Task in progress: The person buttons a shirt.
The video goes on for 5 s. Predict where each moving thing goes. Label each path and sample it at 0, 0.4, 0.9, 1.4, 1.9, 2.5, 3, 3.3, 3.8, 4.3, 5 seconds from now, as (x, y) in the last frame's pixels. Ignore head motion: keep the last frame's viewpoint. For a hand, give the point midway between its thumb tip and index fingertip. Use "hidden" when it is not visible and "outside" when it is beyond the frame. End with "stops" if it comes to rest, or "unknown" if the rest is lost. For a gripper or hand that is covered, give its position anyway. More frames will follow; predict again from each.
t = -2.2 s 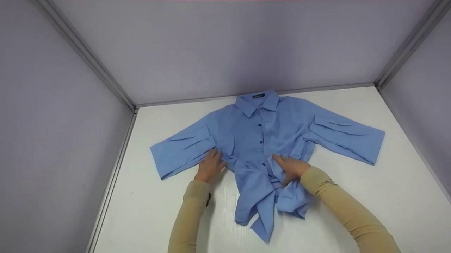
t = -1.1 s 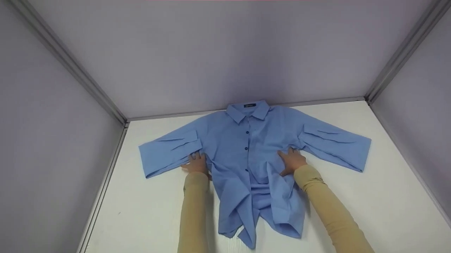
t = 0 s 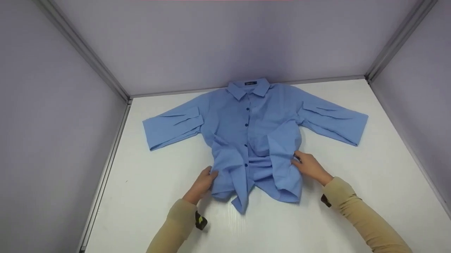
blue button-up shirt: (252, 137) (255, 146) (255, 147) (254, 146) stops
left hand: (216, 170) (205, 193) (210, 199) (218, 200) (253, 207) (259, 216) (277, 166) (292, 178) (278, 169) (268, 178) (261, 185)
right hand: (291, 160) (313, 172) (300, 165) (310, 161) (284, 169) (288, 154) (276, 152) (271, 148) (265, 147) (260, 164) (265, 202)

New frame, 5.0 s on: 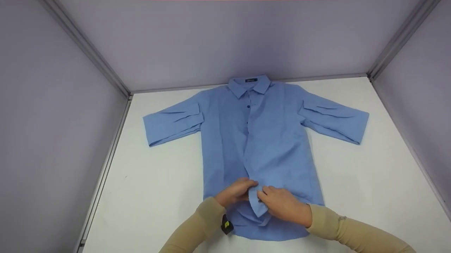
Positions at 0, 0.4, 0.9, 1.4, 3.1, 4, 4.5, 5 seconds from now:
left hand: (258, 184) (252, 166) (256, 192) (262, 202) (202, 190) (197, 169) stops
right hand: (263, 201) (269, 219) (254, 148) (256, 124) (312, 150) (314, 128) (312, 125) (304, 127)

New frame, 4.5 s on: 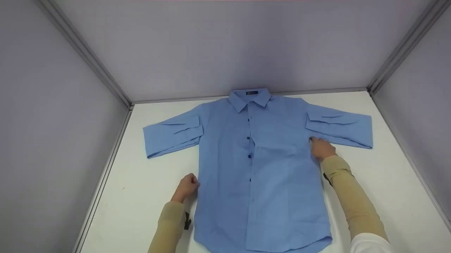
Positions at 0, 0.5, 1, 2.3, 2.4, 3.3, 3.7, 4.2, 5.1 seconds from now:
left hand: (196, 184) (194, 184) (196, 204) (197, 238) (197, 240) (213, 238) (247, 204) (260, 208) (225, 174)
right hand: (313, 141) (305, 142) (313, 186) (320, 232) (320, 235) unknown

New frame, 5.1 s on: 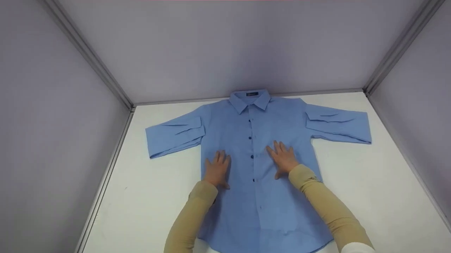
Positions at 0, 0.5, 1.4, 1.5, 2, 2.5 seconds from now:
blue button-up shirt: (258, 157) (257, 154) (256, 147) (256, 146) (255, 142) (255, 139)
left hand: (228, 172) (228, 164) (225, 141) (224, 142) (224, 139) (226, 137)
right hand: (270, 163) (270, 157) (268, 145) (268, 145) (268, 145) (267, 138)

